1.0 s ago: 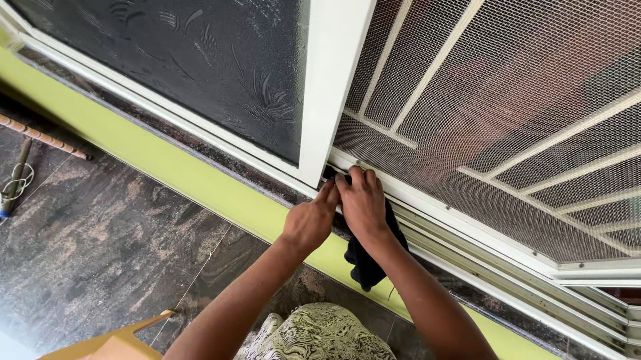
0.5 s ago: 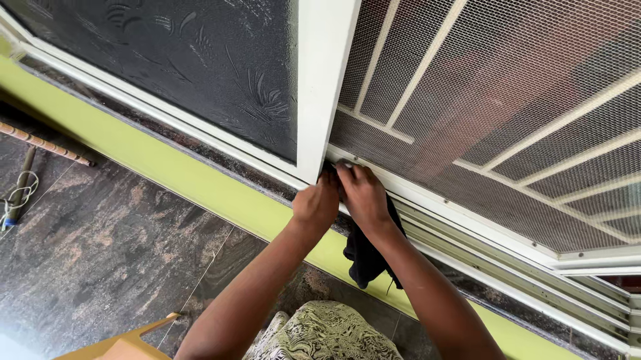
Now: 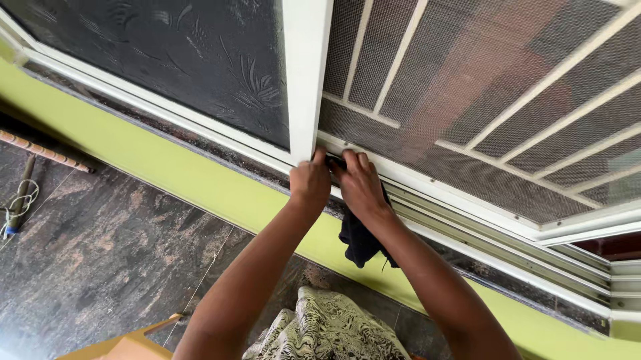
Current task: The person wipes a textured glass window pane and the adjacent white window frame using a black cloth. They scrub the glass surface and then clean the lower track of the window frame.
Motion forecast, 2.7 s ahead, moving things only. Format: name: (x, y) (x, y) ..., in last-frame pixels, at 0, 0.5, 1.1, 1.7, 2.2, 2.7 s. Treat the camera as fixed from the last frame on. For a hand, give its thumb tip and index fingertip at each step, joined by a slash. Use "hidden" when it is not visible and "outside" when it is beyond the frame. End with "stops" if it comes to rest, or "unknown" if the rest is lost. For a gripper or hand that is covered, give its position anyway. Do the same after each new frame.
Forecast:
black cloth: (361, 228) (362, 232) (363, 241) (401, 260) (446, 281) (496, 298)
left hand: (320, 174)/(320, 157) (321, 189)/(323, 168) (334, 189)/(335, 187) (399, 224)/(398, 219) (443, 246)/(437, 236) (492, 274)/(499, 247)
right hand: (344, 176)/(333, 162) (350, 185)/(332, 167) (357, 190)/(348, 175) (419, 230)/(411, 208) (468, 255)/(458, 230) (521, 281)/(520, 254)

